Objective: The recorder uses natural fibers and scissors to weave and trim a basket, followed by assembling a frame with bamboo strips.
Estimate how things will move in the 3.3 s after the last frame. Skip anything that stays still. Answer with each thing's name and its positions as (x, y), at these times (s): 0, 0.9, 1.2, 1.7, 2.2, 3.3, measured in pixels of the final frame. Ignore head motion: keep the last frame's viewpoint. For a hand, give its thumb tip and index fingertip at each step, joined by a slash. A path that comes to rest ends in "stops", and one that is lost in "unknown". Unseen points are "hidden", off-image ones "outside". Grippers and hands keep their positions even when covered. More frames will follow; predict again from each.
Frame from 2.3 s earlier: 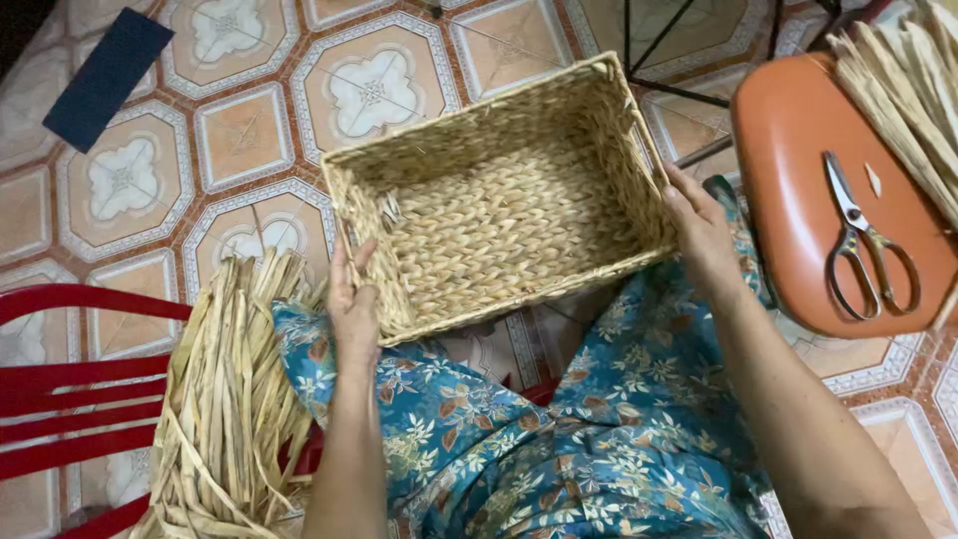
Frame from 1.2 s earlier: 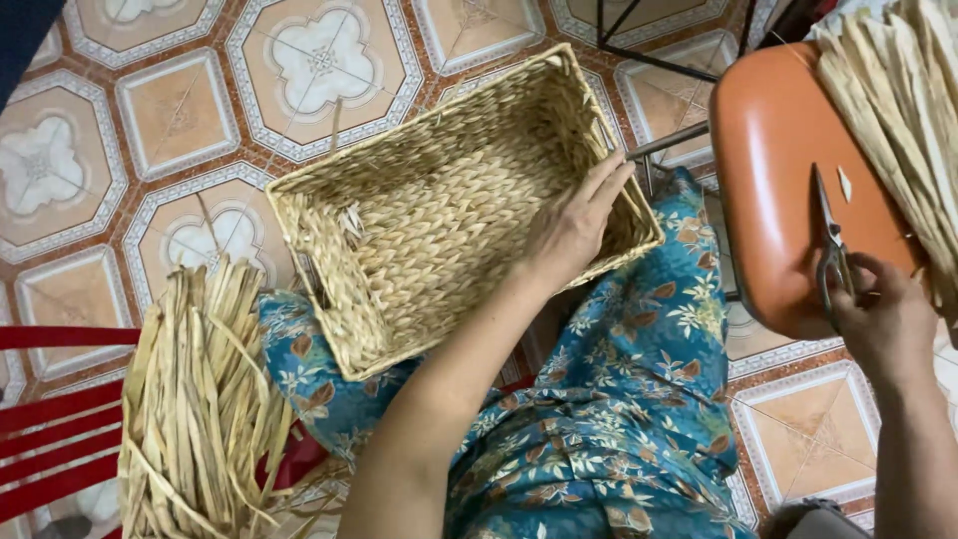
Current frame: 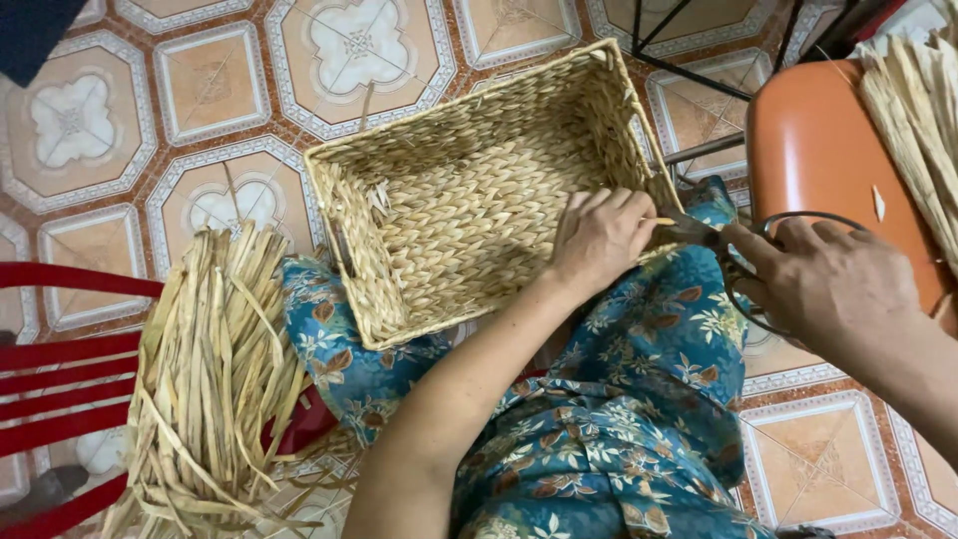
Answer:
woven rectangular basket: (491, 195) (509, 196) (513, 188) (479, 174) (415, 89) (500, 87)
metal scissors: (729, 247) (858, 293) (833, 312) stops
left hand: (654, 218)/(645, 215) (572, 289)/(583, 274) (560, 284)/(581, 264) (179, 254)/(175, 229) (286, 199)/(312, 171) (313, 210)/(339, 166)
right hand: (737, 283)/(731, 226) (826, 282)/(835, 284) (628, 291)/(620, 231) (584, 138)/(591, 133) (582, 98)/(561, 112) (674, 115)/(649, 129)

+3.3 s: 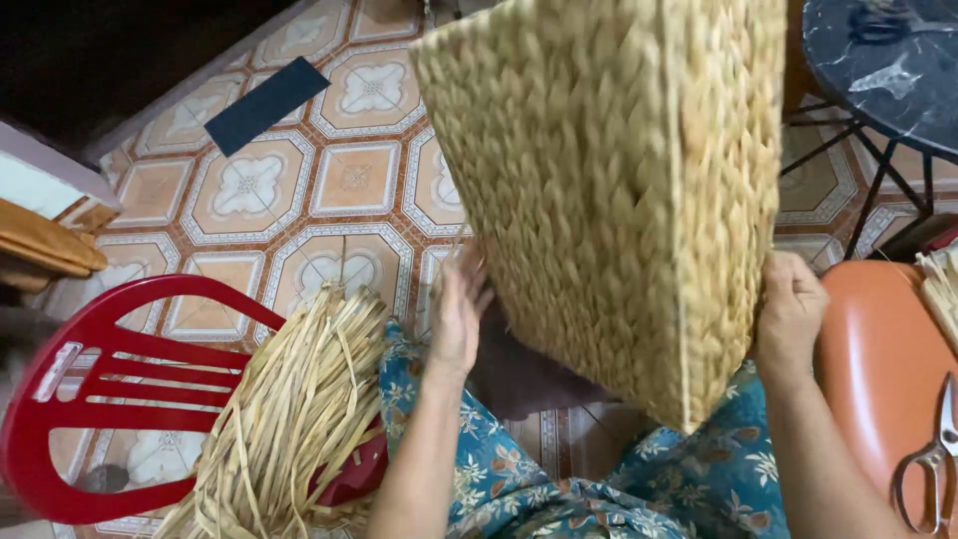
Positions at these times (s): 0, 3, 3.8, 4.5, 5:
woven rectangular basket: (614, 202) (606, 320) (602, 337) (611, 340) (601, 338)
metal scissors: (937, 457) hidden (605, 312) (599, 308) (642, 384)
left hand: (443, 266)/(467, 235) (543, 277)/(542, 270) (555, 238)/(552, 242) (449, 295)/(455, 235) (434, 346)/(441, 289)
right hand: (775, 261)/(747, 266) (884, 514)/(875, 468) (589, 338)/(597, 314) (581, 330)/(591, 314) (658, 419)/(649, 382)

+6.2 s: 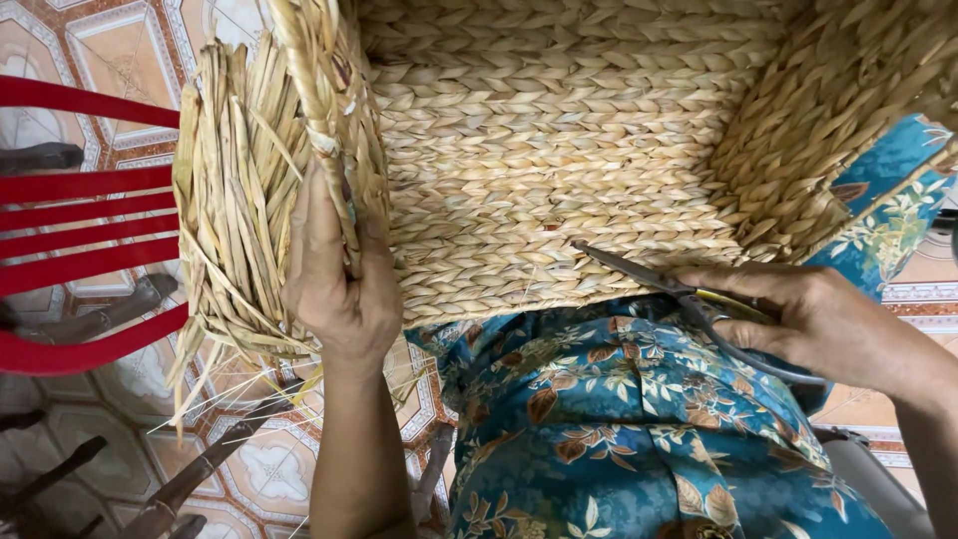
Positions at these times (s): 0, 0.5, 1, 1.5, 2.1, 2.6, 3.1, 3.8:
woven rectangular basket: (599, 142) (632, 143) (607, 147) (610, 152) (590, 144) (596, 144) (580, 142) (561, 132)
metal scissors: (689, 295) (693, 297) (694, 307) (683, 316) (843, 312) outside (858, 312) (851, 305)
left hand: (366, 212)/(319, 166) (378, 202)/(341, 162) (552, 279)/(565, 258) (561, 262)/(570, 259) (629, 293)/(581, 264) (626, 315)/(606, 263) (659, 277)/(671, 269) (743, 237)/(733, 242)
right hand: (711, 337)/(682, 274) (721, 331)/(682, 274) (716, 341)/(687, 288) (694, 349)/(662, 275) (865, 373)/(849, 303) (940, 317)/(954, 266) (847, 347)/(854, 292) (860, 358)/(866, 289)

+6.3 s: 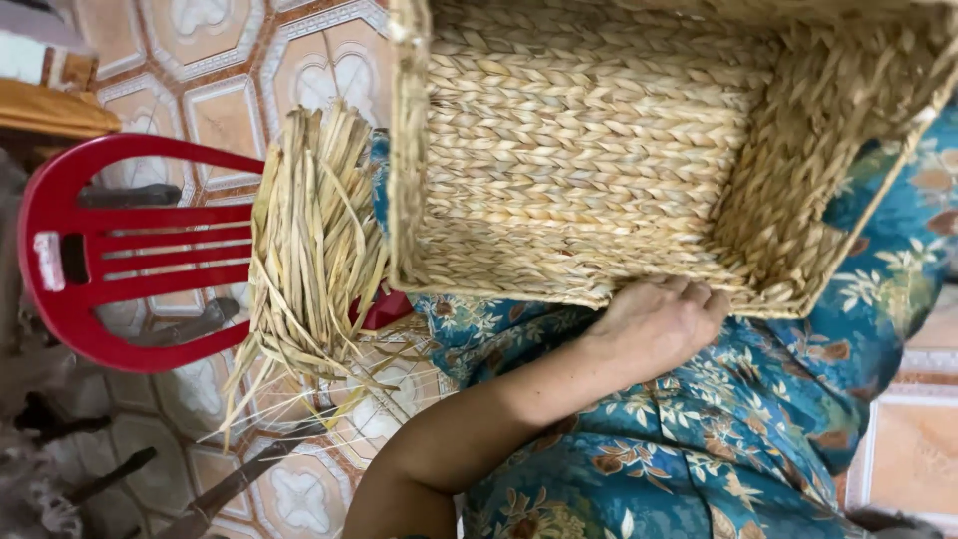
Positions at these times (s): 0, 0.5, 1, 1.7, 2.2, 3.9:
woven rectangular basket: (636, 150) (604, 137) (625, 119) (680, 110) (671, 88) (661, 68)
yellow frame with bamboo strips: (341, 412) (341, 412) (341, 412) (357, 438) (304, 506) hidden
left hand: (697, 308)/(706, 297) (695, 313)/(692, 302) (337, 371)/(341, 365) (413, 449)/(425, 442) (311, 507)/(325, 499) unknown

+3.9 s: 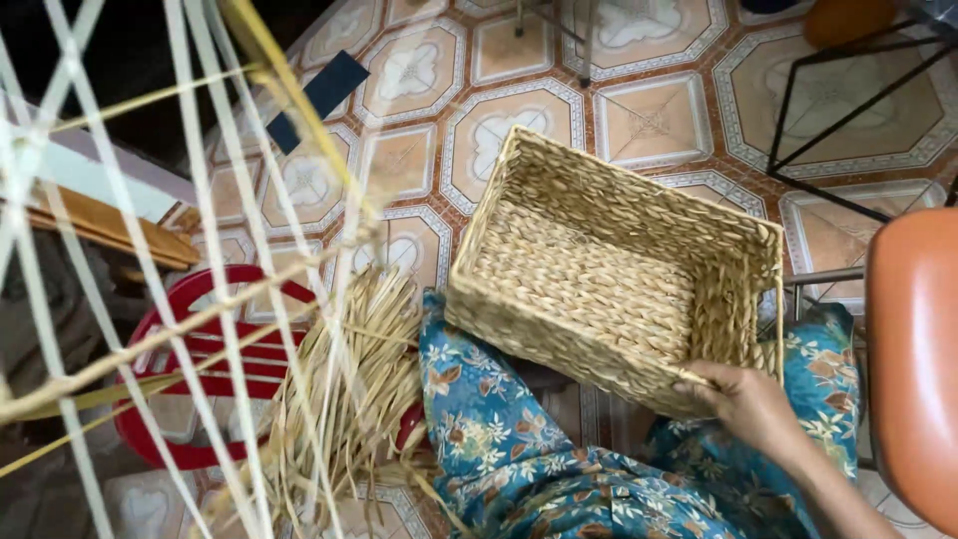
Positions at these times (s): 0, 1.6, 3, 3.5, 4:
woven rectangular basket: (614, 277) (636, 175) (654, 172) stops
yellow frame with bamboo strips: hidden (436, 285) (588, 275) stops
right hand: (694, 387)/(679, 377) (628, 244)/(626, 241) (786, 293)/(763, 273) (788, 366)/(788, 351) (601, 375)/(597, 375)

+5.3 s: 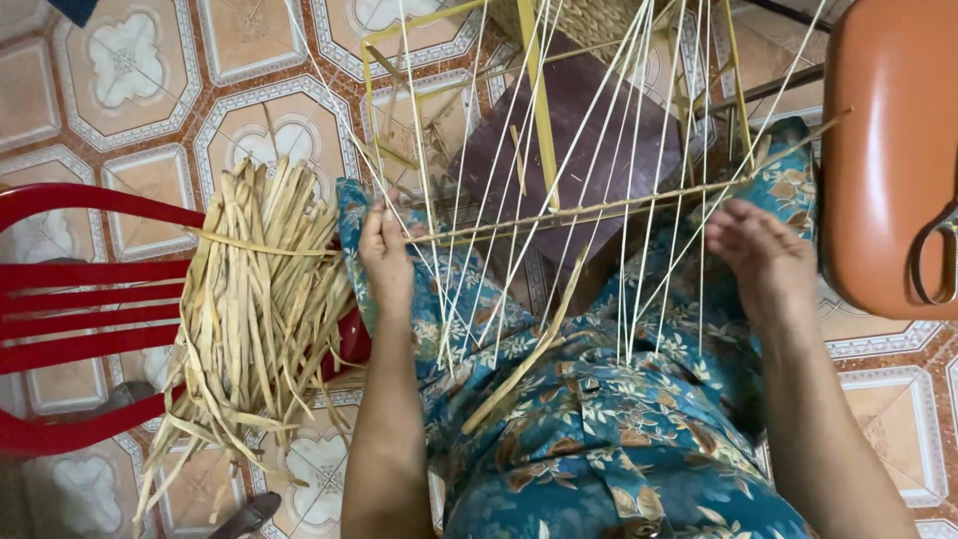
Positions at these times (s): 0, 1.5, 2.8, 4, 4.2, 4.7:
yellow frame with bamboo strips: (551, 127) (566, 107) (537, 109) (532, 111) (530, 116) (534, 109)
left hand: (387, 214)/(395, 194) (437, 161)/(427, 155) (365, 181)/(390, 169) (380, 214)/(386, 203) stops
right hand: (740, 225)/(725, 210) (762, 204)/(771, 172) outside outside outside outside

